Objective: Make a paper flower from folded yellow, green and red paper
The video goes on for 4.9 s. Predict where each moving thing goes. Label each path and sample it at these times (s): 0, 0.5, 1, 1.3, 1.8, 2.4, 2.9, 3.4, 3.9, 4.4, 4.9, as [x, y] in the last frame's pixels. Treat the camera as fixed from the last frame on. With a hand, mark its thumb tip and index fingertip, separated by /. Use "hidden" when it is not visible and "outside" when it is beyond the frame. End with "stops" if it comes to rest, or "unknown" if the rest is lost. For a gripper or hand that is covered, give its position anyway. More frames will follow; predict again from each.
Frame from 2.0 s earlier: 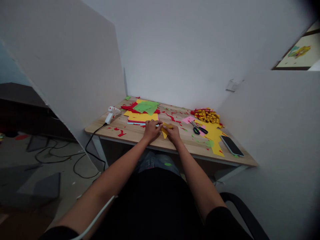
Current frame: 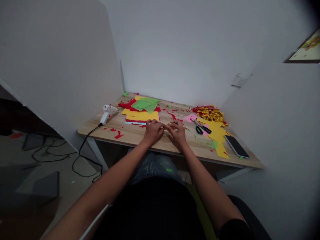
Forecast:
folded yellow origami paper: [167, 128] [172, 124] [169, 116] [167, 119] [168, 115] stops
left hand: [165, 128]/[166, 128] [169, 120]/[169, 119] [169, 112]/[168, 110] [167, 116]/[166, 114] [170, 113]/[164, 111] [170, 113]/[164, 111] [170, 113]/[164, 112] [170, 112]/[164, 110] [170, 112]/[164, 110] [168, 111]/[163, 110] [168, 116]/[169, 115]
right hand: [167, 128]/[168, 127] [174, 118]/[175, 120] [173, 114]/[174, 115] [170, 118]/[169, 116] [172, 116]/[171, 115] [172, 116]/[171, 117] [171, 116]/[170, 116] [172, 116]/[171, 116] [172, 116]/[172, 116] [171, 117]/[172, 114] [172, 118]/[171, 117]

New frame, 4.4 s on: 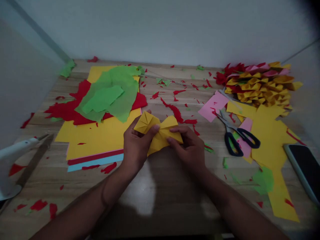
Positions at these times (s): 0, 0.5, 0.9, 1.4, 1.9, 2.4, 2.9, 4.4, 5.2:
folded yellow origami paper: [160, 133] [165, 131] [165, 132] [165, 136] [167, 134] [167, 136] [164, 131] [167, 132] [168, 137]
left hand: [160, 125]/[149, 114] [161, 134]/[163, 131] [163, 133]/[163, 133] [163, 135]/[164, 134] [166, 135]/[165, 132] [164, 135]/[165, 134] [160, 128]/[159, 128] [167, 136]/[162, 128] [166, 143]/[166, 133]
right hand: [169, 139]/[170, 132] [172, 132]/[169, 132] [169, 132]/[167, 134] [169, 133]/[166, 132] [170, 134]/[168, 131] [171, 132]/[169, 132] [168, 135]/[175, 116] [181, 131]/[177, 131] [187, 127]/[189, 119]

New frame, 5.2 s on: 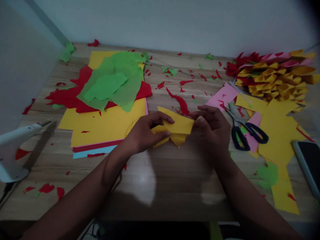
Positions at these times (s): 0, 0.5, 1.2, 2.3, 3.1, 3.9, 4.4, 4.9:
folded yellow origami paper: [174, 127] [175, 138] [171, 113] [170, 125] [170, 125] [171, 130] [170, 130] [169, 115]
left hand: [172, 133]/[172, 123] [172, 137]/[175, 120] [159, 111]/[150, 94] [173, 129]/[174, 127] [173, 131]/[171, 127] [173, 137]/[174, 129] [171, 136]/[170, 129] [171, 123]/[163, 101]
right hand: [195, 117]/[198, 109] [179, 137]/[173, 130] [182, 125]/[187, 105] [175, 147]/[177, 154] [172, 146]/[171, 151] [172, 146]/[168, 152] [184, 155]/[174, 158] [174, 130]/[178, 118]

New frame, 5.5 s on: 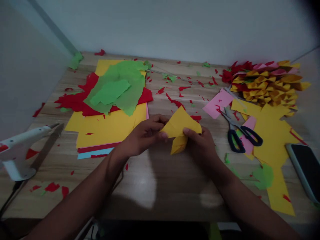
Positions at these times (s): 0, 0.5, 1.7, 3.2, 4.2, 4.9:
folded yellow origami paper: [181, 128] [180, 134] [179, 135] [166, 127] [158, 156] [151, 175]
left hand: [170, 137]/[171, 141] [176, 153]/[174, 155] [176, 141]/[178, 142] [161, 120]/[158, 101] [161, 171]/[162, 162] [147, 171]/[139, 148]
right hand: [181, 129]/[180, 130] [176, 134]/[176, 134] [172, 138]/[175, 142] [171, 135]/[171, 136] [165, 158]/[163, 147] [159, 189]/[159, 175]

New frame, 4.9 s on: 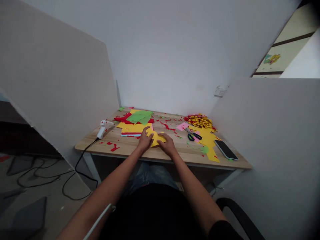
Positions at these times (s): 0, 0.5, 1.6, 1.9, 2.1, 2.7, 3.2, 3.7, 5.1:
right hand: [158, 140]/[158, 135] [158, 138]/[158, 135] [160, 139]/[160, 132] [160, 137]/[160, 134] [162, 137]/[162, 131] [161, 135]/[161, 134] [162, 134]/[163, 133] [160, 136]/[160, 134] [163, 136]/[165, 130]

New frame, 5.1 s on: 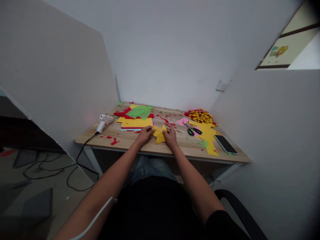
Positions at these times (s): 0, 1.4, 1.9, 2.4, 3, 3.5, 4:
folded yellow origami paper: [159, 133] [158, 125] [163, 129] [163, 129] [165, 133] [167, 139] [167, 139]
black-handled scissors: [191, 129] [191, 129] [191, 129] [191, 129] [191, 129] [194, 133] [198, 126]
left hand: [156, 129]/[156, 128] [158, 127]/[158, 126] [141, 119]/[140, 119] [141, 114]/[141, 111] [159, 124]/[161, 119] [136, 119]/[132, 115] [136, 109]/[135, 110]
right hand: [163, 130]/[164, 124] [161, 127]/[160, 126] [166, 127]/[165, 127] [181, 128]/[181, 129] [167, 132]/[165, 131] [195, 136]/[197, 136] [198, 128]/[195, 127]

